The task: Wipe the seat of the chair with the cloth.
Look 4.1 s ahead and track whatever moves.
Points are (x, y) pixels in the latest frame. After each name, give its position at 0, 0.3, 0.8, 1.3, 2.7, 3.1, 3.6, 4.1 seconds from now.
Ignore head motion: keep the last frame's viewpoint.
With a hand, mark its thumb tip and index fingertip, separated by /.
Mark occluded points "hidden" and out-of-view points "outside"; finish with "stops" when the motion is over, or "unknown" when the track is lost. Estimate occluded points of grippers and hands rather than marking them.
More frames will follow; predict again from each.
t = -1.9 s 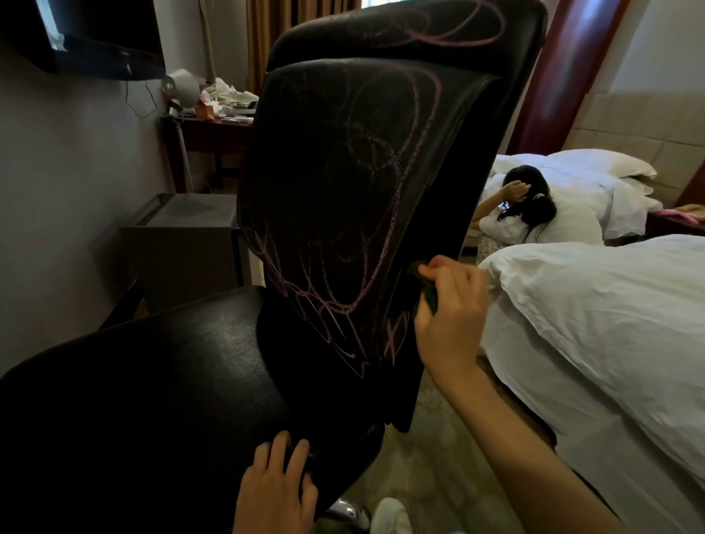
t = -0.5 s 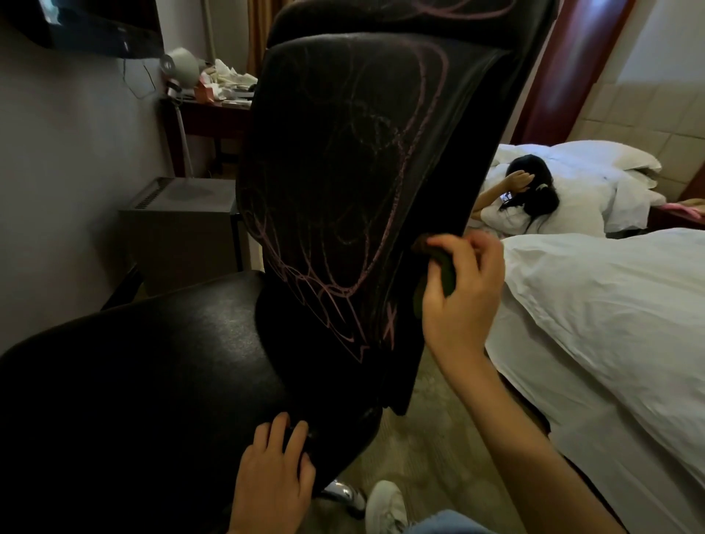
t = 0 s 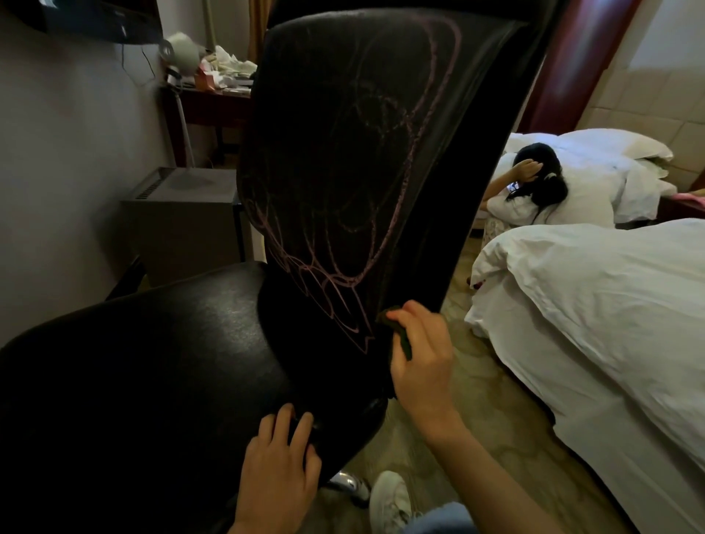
small dark green cloth: (399, 333) (422, 319) (407, 328) (436, 281) (389, 255) (394, 299) (395, 256) (392, 369)
right hand: (401, 327)/(393, 310) (424, 313)/(412, 297) (410, 321)/(401, 307) (436, 273)/(429, 256) (402, 257)/(394, 237) (399, 297)/(393, 277) (404, 263)/(395, 244) (393, 359)/(389, 347)

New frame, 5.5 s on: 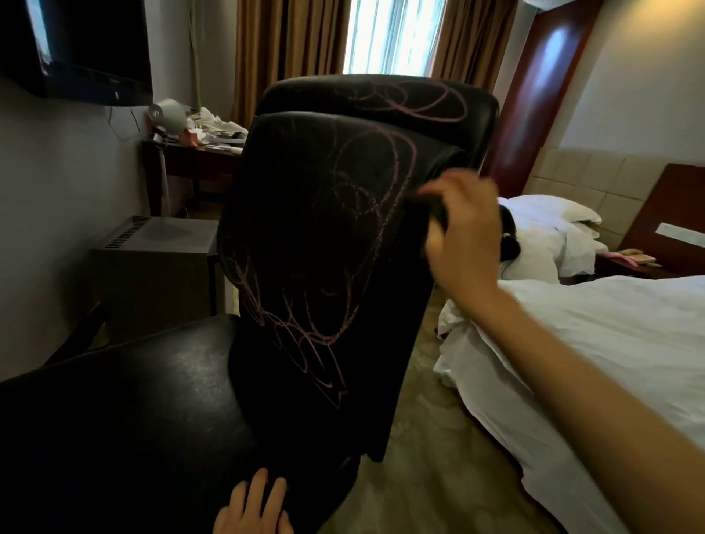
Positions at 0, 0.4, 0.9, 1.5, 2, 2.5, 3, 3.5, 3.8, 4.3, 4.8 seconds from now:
black leather swivel chair: (270, 336) (270, 337) (265, 342) (230, 351) (178, 364) (163, 368) (161, 384) (169, 384) (173, 382) (158, 387) (122, 409)
small dark green cloth: (434, 209) (419, 224) (417, 297) (383, 277) (288, 390) (280, 355) (307, 474) outside outside (314, 517) outside
left hand: (305, 493)/(304, 448) (288, 524)/(291, 496) outside/(273, 493) outside/(93, 520) outside outside/(131, 533) outside outside outside outside outside
right hand: (437, 209)/(424, 194) (425, 224)/(419, 211) (418, 290)/(414, 276) (381, 267)/(377, 259) (285, 399)/(281, 389) (277, 355)/(278, 350) (308, 475)/(308, 465) outside outside outside/(320, 509) outside

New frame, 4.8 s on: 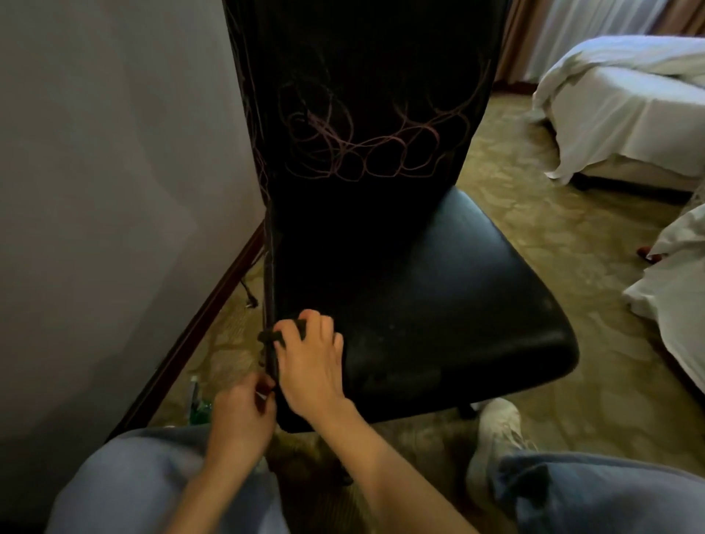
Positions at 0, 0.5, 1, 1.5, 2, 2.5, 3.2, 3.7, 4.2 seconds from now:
black leather swivel chair: (372, 215) (355, 215) (343, 223) (342, 218) (315, 202) (334, 205) (313, 196) stops
small dark green cloth: (283, 333) (433, 322) (295, 320) (355, 289) (257, 216) (313, 299) (255, 221) (254, 237) (258, 233)
left hand: (270, 394)/(276, 385) (282, 384)/(286, 382) (276, 372)/(278, 365) (279, 337)/(279, 333) (283, 307)/(284, 309) (291, 307)/(291, 309) (293, 313)/(285, 309) (300, 314)/(292, 316) (300, 310)/(288, 307)
right hand: (279, 342)/(281, 329) (433, 326)/(437, 317) (287, 323)/(292, 315) (357, 276)/(353, 269) (254, 211)/(257, 205) (305, 309)/(297, 303) (253, 217)/(252, 211) (251, 234)/(247, 228) (256, 229)/(252, 224)

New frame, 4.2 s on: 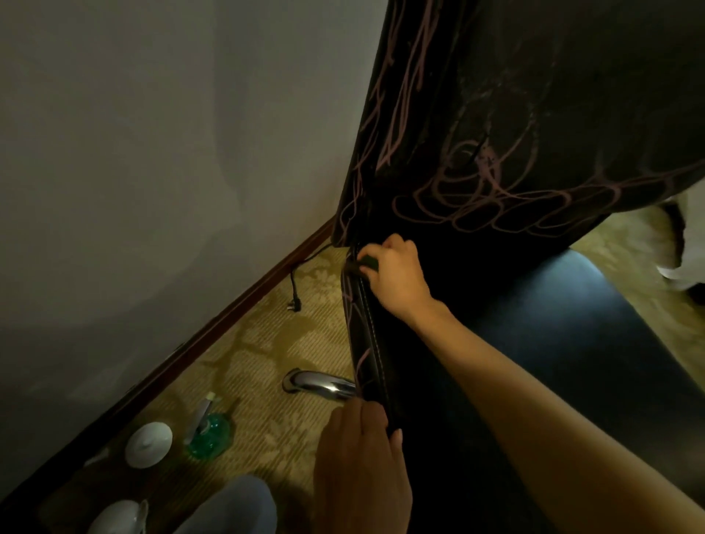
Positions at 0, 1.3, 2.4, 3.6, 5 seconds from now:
black leather swivel chair: (490, 270) (528, 327) (556, 382) (580, 427) (483, 397)
small dark green cloth: (362, 265) (421, 431) outside outside (410, 511)
left hand: (409, 433)/(395, 423) (367, 467)/(376, 477) outside outside (296, 492)/(288, 477)
right hand: (363, 260)/(358, 248) (424, 422)/(419, 401) outside outside outside/(409, 500)

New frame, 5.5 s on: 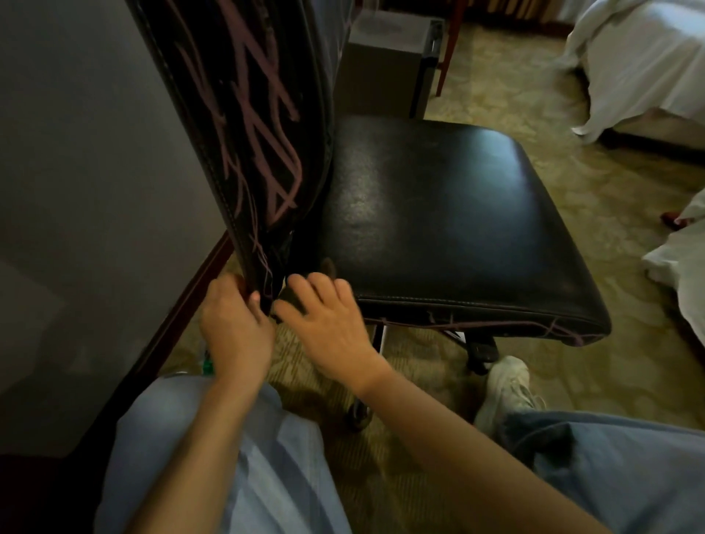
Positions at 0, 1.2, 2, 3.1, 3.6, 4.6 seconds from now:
small dark green cloth: (306, 286) (338, 292) (297, 279) (355, 298) (437, 319) (460, 311)
left hand: (249, 290)/(244, 285) (249, 286)/(244, 278) (248, 285)/(243, 278) (246, 284)/(243, 277) (246, 284)/(244, 279) (330, 284)/(323, 284)
right hand: (301, 320)/(281, 301) (334, 319)/(314, 311) (300, 325)/(275, 298) (361, 325)/(340, 299) (440, 326)/(433, 299) (458, 319)/(450, 300)

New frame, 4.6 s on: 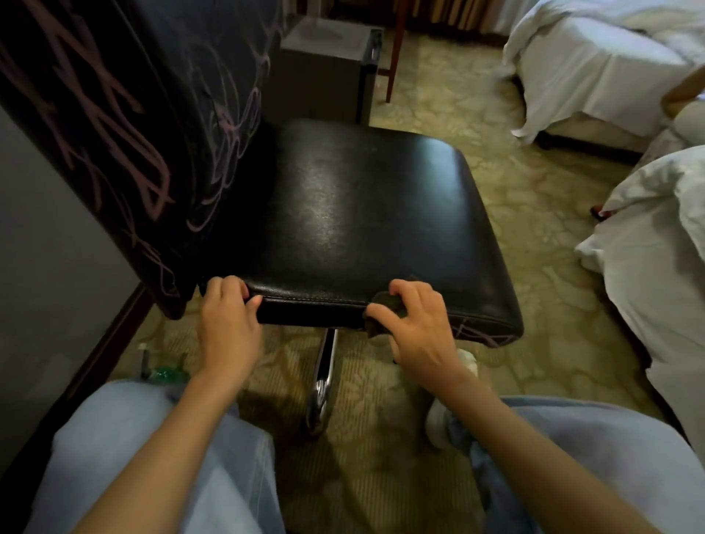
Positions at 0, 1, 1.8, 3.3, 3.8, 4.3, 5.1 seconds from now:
black leather swivel chair: (270, 198) (279, 198) (298, 203) (288, 205) (280, 204) (271, 211) (266, 213)
small dark green cloth: (384, 310) (456, 334) (494, 357) hidden (352, 322) (314, 312) (399, 349)
left hand: (253, 293)/(244, 293) (238, 284)/(231, 283) (257, 286)/(245, 283) (259, 293)/(250, 282) (261, 296)/(250, 286) (261, 289)/(250, 282) (261, 299)/(251, 289)
right hand: (384, 318)/(374, 300) (446, 333)/(445, 315) (488, 343)/(498, 331) unknown

